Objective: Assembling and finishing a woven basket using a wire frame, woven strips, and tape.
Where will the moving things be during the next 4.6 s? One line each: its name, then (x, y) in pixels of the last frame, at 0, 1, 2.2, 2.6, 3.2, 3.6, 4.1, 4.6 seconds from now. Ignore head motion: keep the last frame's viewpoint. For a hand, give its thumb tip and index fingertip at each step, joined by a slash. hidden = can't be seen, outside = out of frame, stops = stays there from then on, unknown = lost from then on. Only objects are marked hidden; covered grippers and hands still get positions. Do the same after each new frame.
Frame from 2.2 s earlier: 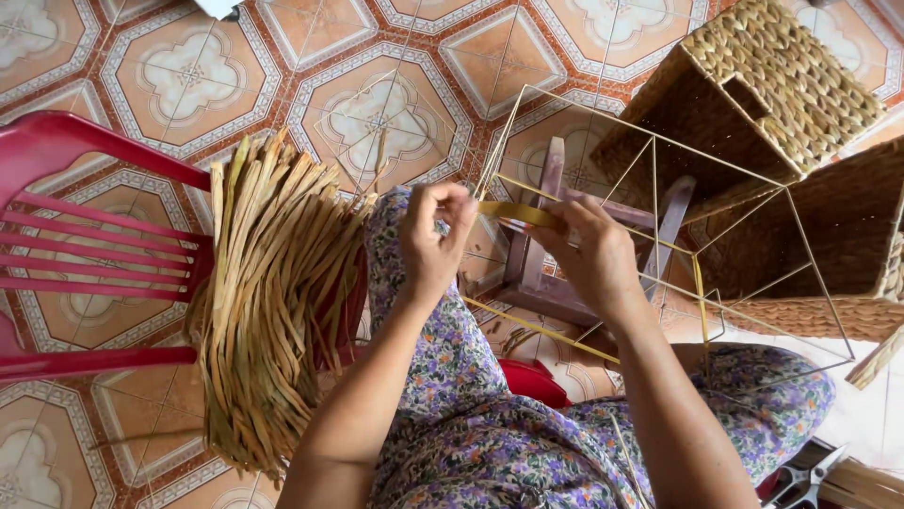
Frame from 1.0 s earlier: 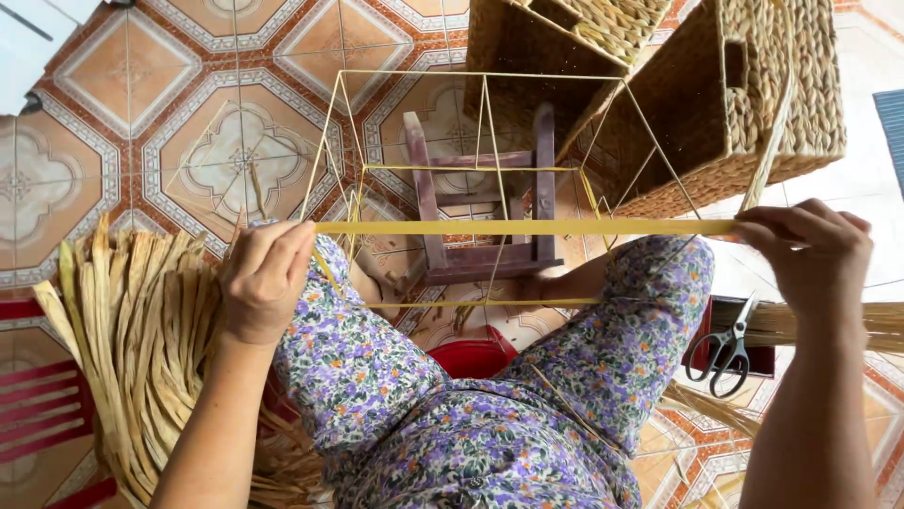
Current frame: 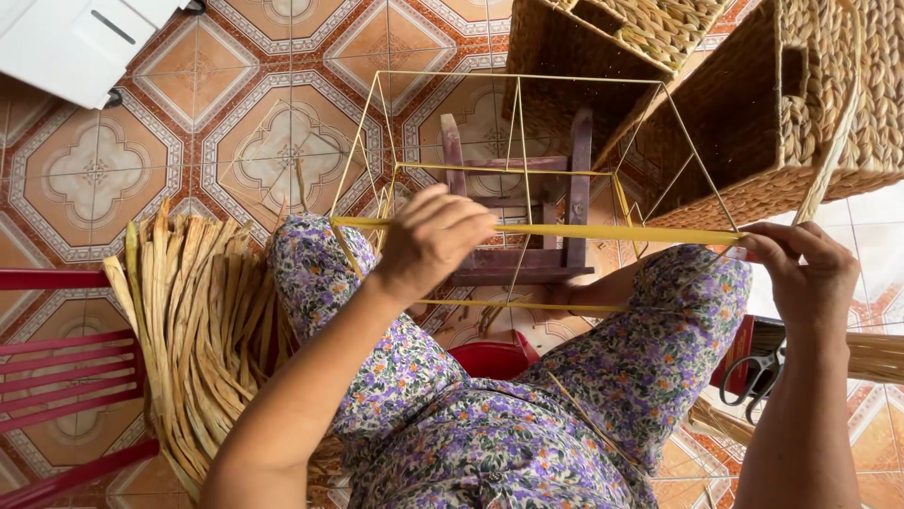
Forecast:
wire basket frame: (525, 191) (526, 189) (564, 220) (543, 314) (495, 308) (515, 286) (516, 276) (514, 278)
roll of yellow tape: (770, 247) (717, 241) (606, 387) (456, 363) (663, 355) (782, 351) (725, 314) (693, 316)
left hand: (495, 233)/(492, 223) (585, 228)/(605, 217) (555, 457)/(516, 408) (402, 345)/(407, 332) (375, 361)/(372, 347) (363, 341)/(365, 342) (398, 339)/(398, 328) (571, 328)/(572, 330)
right hand: (747, 238)/(750, 234) (738, 238)/(731, 234) (643, 476)/(649, 399) (455, 413)/(490, 364) unknown

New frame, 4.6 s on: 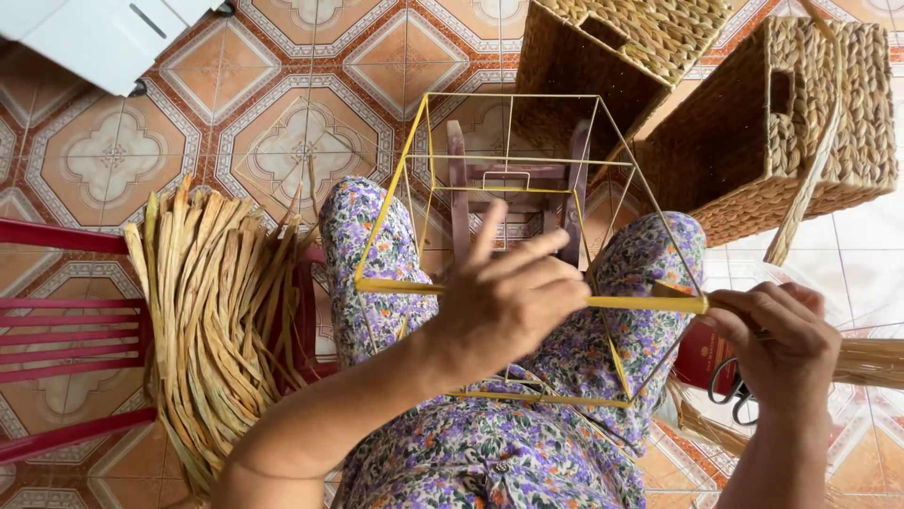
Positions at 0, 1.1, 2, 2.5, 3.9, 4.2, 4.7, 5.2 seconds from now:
wire basket frame: (525, 254) (571, 252) (511, 245) (509, 237) (516, 240) (512, 239) (506, 242) (535, 239)
roll of yellow tape: (692, 303) (536, 287) (428, 245) (834, 268) (692, 240) (686, 233) (679, 235) (601, 284)
left hand: (581, 295)/(582, 296) (497, 329)/(473, 311) (348, 223)/(349, 211) (329, 212)/(332, 211) (423, 206)/(426, 204) (523, 191)/(523, 197) (637, 212)/(621, 229) (773, 325)/(750, 305)
right hand: (704, 312)/(716, 305) (528, 354)/(564, 298) (441, 290)/(441, 240) (788, 256)/(808, 263) (747, 221)/(718, 223) (739, 220)/(710, 220) (731, 225)/(700, 226) (768, 296)/(755, 304)

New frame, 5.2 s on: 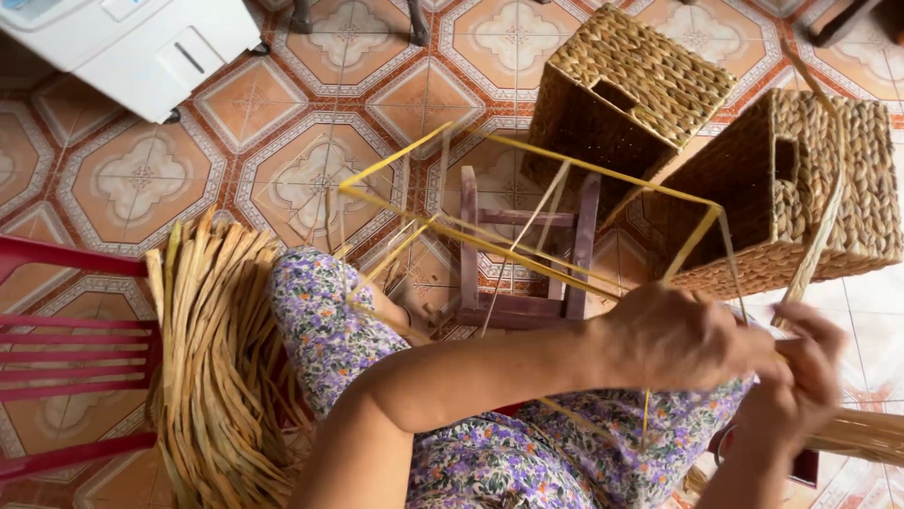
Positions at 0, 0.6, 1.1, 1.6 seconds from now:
wire basket frame: (544, 276) (514, 289) (495, 289) (506, 276)
roll of yellow tape: (605, 322) (486, 388) (446, 390) (779, 404)
left hand: (765, 369)/(744, 350) (441, 412)/(443, 391) (403, 358)/(406, 337) (397, 336)/(393, 329)
right hand: (761, 343)/(749, 350) (466, 435)/(499, 393) (442, 453)/(464, 401) (785, 437)/(804, 420)

